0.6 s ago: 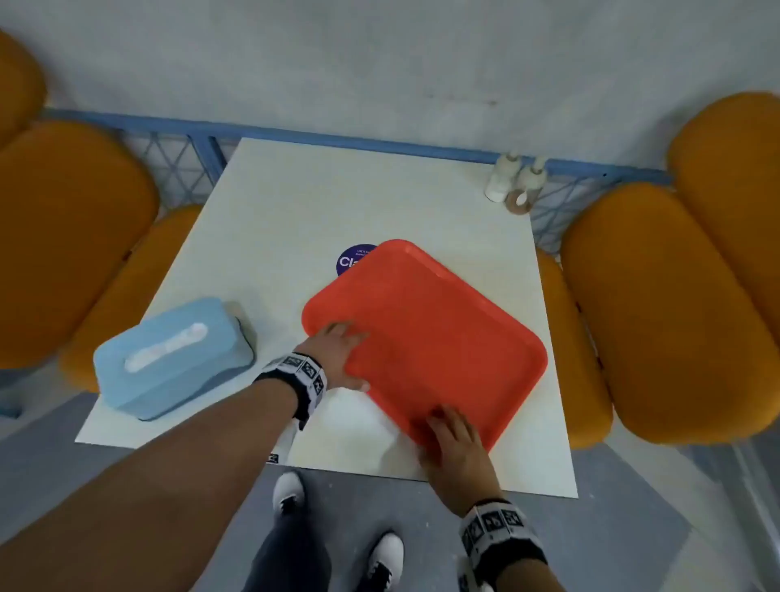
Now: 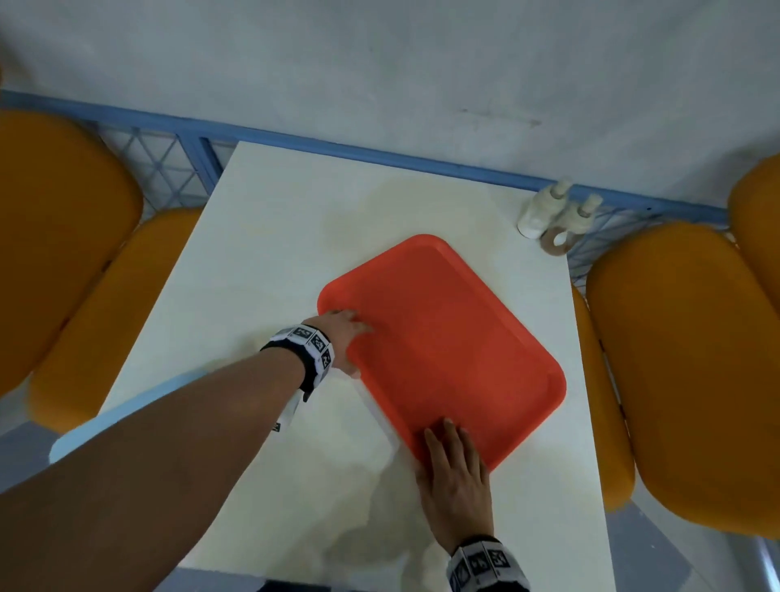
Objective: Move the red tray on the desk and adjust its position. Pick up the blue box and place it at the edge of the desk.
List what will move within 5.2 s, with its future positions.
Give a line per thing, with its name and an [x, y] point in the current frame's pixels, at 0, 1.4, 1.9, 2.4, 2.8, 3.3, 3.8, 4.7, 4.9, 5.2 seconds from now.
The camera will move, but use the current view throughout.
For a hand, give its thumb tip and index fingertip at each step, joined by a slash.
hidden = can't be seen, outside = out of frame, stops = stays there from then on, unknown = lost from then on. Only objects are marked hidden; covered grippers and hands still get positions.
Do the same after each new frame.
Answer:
red plastic tray: [441, 348] [405, 223] [416, 221] [420, 222] stops
light blue tissue box: [128, 413] [128, 413] [128, 413] [128, 413] [128, 413] [128, 413] [128, 413] [237, 312] [256, 259] [283, 215]
left hand: [355, 376]/[372, 327] [371, 270]/[371, 273] [373, 265]/[377, 269] [378, 266]/[381, 271] [377, 266]/[381, 270] [356, 286]/[364, 269] [125, 436]/[147, 366] [154, 381]/[135, 281] [192, 305]/[177, 222] [231, 242]/[225, 177]
right hand: [419, 469]/[429, 438] [468, 287]/[462, 282] [479, 282]/[472, 279] [483, 283]/[476, 280] [484, 285]/[476, 281] [463, 304]/[459, 287] [211, 462]/[226, 415] [163, 343]/[220, 270] [204, 266]/[243, 204] [249, 210]/[279, 166]

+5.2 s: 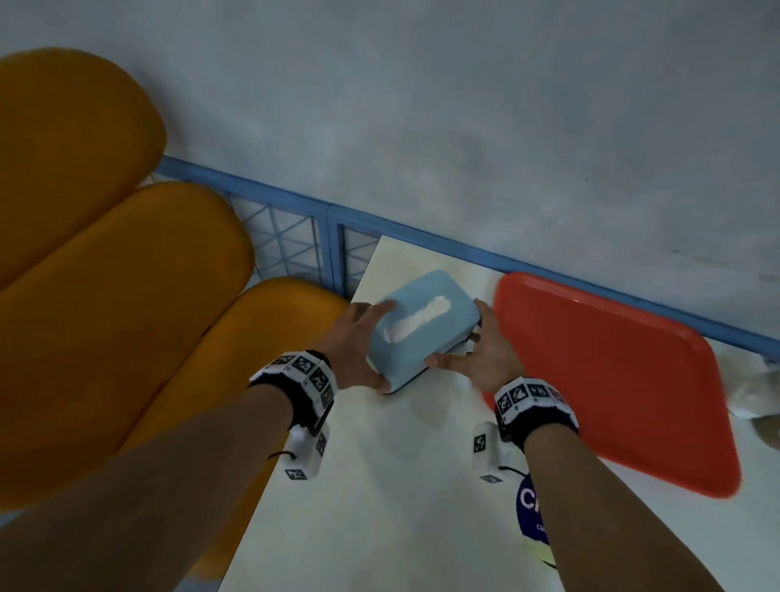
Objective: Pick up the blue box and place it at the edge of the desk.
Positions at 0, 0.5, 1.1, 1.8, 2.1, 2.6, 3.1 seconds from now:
light blue tissue box: [420, 327] [417, 320] [422, 310] [441, 265] [431, 258] [425, 258] [425, 260]
left hand: [392, 390]/[391, 303] [418, 375]/[423, 353] [384, 315]/[387, 306] [409, 267]/[411, 259] [399, 260]/[402, 252] [382, 261]/[379, 234] [378, 254]/[376, 234]
right hand: [427, 362]/[461, 303] [470, 323]/[452, 311] [442, 341]/[445, 321] [464, 283]/[465, 269] [456, 276]/[455, 262] [454, 274]/[465, 254] [456, 277]/[462, 258]

